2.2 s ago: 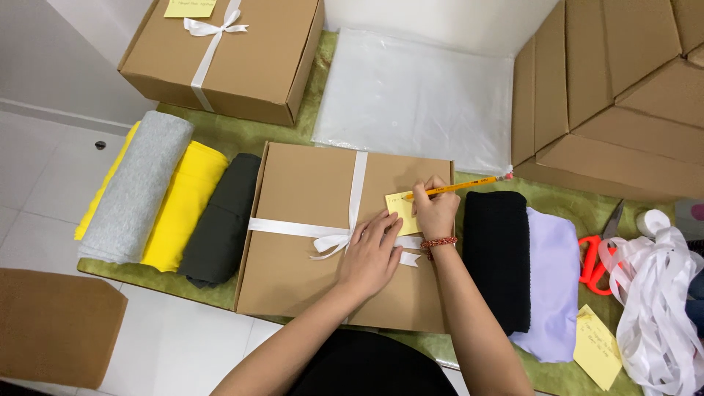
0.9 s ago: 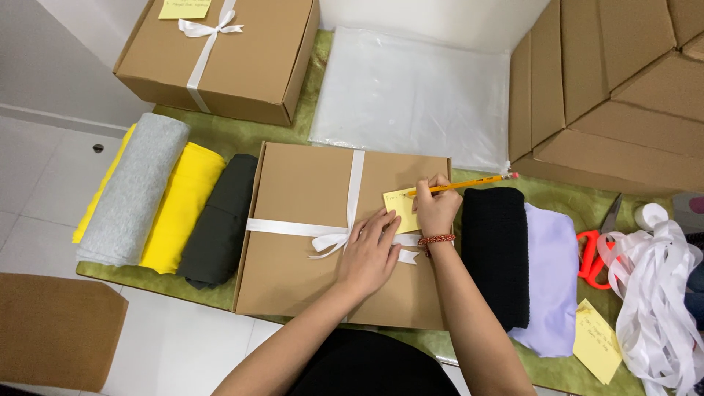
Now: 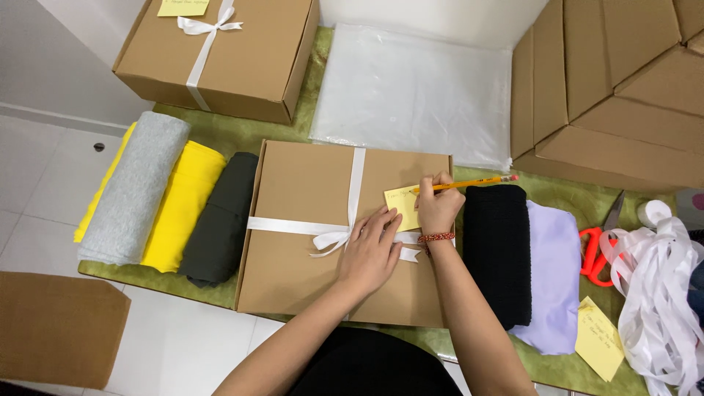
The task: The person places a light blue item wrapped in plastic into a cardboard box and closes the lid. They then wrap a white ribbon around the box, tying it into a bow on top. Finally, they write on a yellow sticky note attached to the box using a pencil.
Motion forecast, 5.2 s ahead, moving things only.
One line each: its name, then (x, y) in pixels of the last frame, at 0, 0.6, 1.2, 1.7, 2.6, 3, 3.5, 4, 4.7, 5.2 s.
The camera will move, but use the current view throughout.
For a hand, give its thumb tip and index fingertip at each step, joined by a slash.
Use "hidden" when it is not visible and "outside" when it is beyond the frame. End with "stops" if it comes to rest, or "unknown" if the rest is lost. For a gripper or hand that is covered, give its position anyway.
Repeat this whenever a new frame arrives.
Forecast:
yellow pencil: (464, 184) (466, 183) (469, 184) (470, 185) (476, 185) (476, 185) (477, 187) (484, 187) stops
right hand: (430, 178)/(427, 193) (431, 177)/(428, 192) (435, 177)/(431, 193) (438, 175)/(433, 191) (442, 175)/(437, 191) (442, 178)/(438, 191) (444, 176)/(438, 190) (450, 175)/(443, 190) stops

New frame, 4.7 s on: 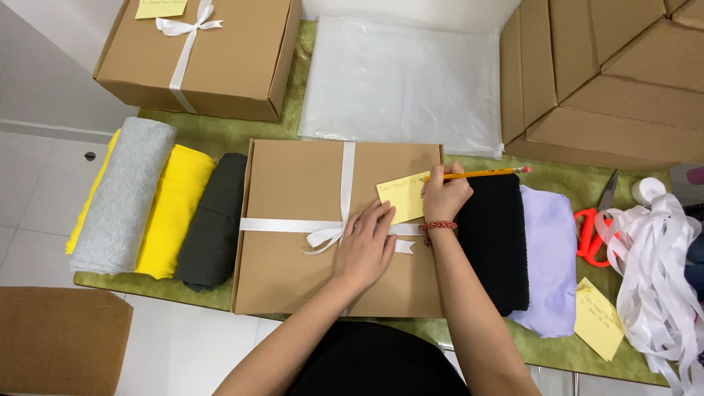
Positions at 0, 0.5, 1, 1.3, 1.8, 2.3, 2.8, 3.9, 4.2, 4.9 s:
yellow pencil: (475, 174) (477, 175) (479, 178) (481, 178) (481, 177) (481, 179) (452, 175) (436, 174) (438, 173) (450, 165)
right hand: (441, 165)/(435, 179) (443, 166)/(435, 179) (445, 164)/(435, 177) (449, 166)/(439, 178) (450, 163)/(440, 176) (448, 163)/(440, 177) (407, 165)/(410, 182) (406, 176)/(407, 190) (409, 175)/(411, 190) (405, 151)/(405, 163)

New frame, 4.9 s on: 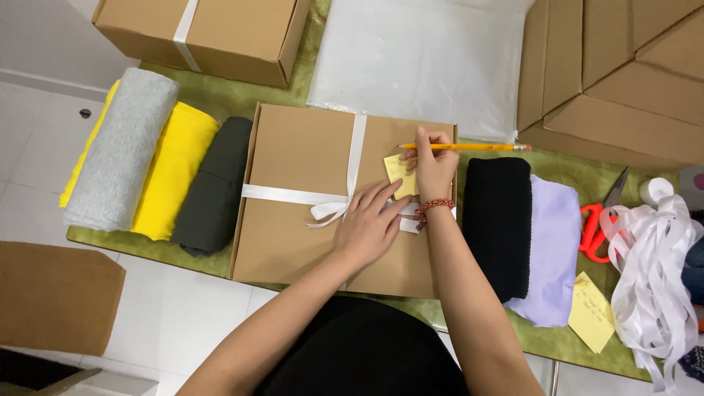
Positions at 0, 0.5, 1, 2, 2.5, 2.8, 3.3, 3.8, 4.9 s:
yellow pencil: (464, 146) (462, 157) (465, 155) (459, 150) (459, 151) (472, 159) (457, 153) (457, 157) (465, 153)
right hand: (419, 129)/(417, 141) (418, 147)/(421, 167) (415, 141)/(417, 159) (422, 148)/(422, 166) (422, 149)/(423, 167) (422, 138)/(423, 144) (417, 151)/(420, 167) (419, 156)/(421, 172) (426, 151)/(424, 168)

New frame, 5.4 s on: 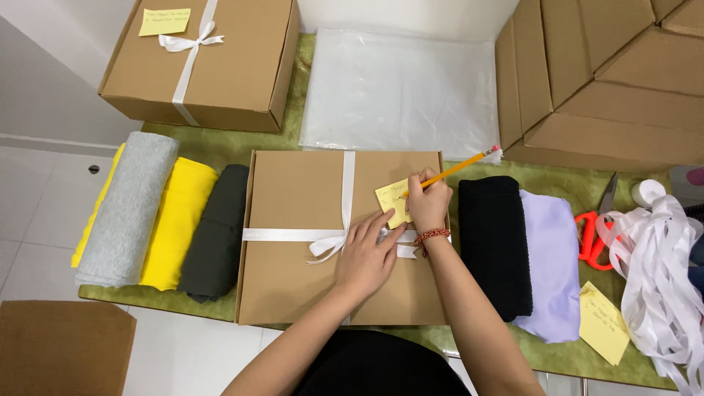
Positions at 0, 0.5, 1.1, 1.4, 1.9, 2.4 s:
yellow pencil: (451, 171) (453, 174) (459, 175) (462, 173) (463, 173) (467, 176)
right hand: (416, 177)/(416, 192) (417, 178)/(417, 192) (425, 178)/(425, 191) (427, 175)/(425, 189) stops

